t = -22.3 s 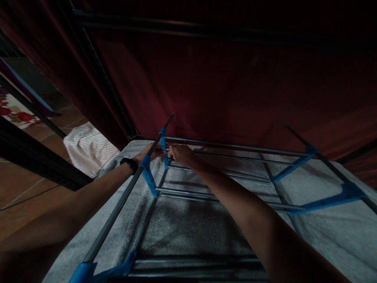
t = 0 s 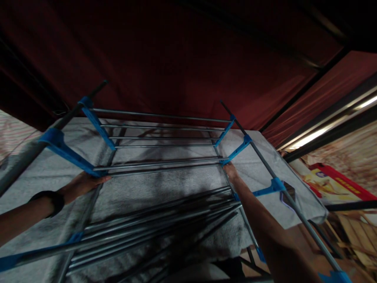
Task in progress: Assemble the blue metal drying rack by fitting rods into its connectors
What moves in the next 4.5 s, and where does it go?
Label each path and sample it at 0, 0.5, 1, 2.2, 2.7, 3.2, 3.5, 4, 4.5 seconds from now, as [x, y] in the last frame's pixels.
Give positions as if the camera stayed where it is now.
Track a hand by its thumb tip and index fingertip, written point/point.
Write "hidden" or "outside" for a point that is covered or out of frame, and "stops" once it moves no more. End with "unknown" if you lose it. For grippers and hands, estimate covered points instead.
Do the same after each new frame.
thin grey metal rod: hidden [165, 204] [177, 190] [153, 157] [156, 157] [156, 155] stops

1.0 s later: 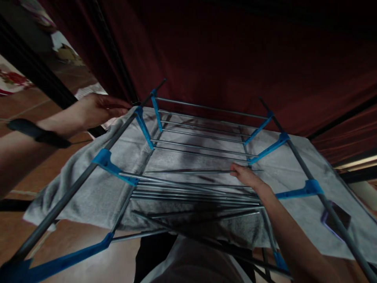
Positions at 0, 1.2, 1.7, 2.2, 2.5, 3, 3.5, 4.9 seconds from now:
thin grey metal rod: [201, 171] [188, 140] [190, 140] [190, 139] [189, 139] [187, 139] [189, 138] [206, 141]
left hand: [130, 106]/[126, 109] [203, 141]/[207, 140] [204, 142]/[208, 140] [204, 140]/[208, 140] [204, 140]/[208, 139] [201, 141]/[206, 139] [203, 140]/[207, 139] [205, 142]/[210, 141]
right hand: [233, 175]/[231, 175] [267, 157]/[274, 150] [268, 156]/[268, 146] [268, 154]/[268, 145] [267, 154]/[268, 145] [268, 155]/[266, 147] [268, 154]/[266, 147] [250, 156]/[249, 150]

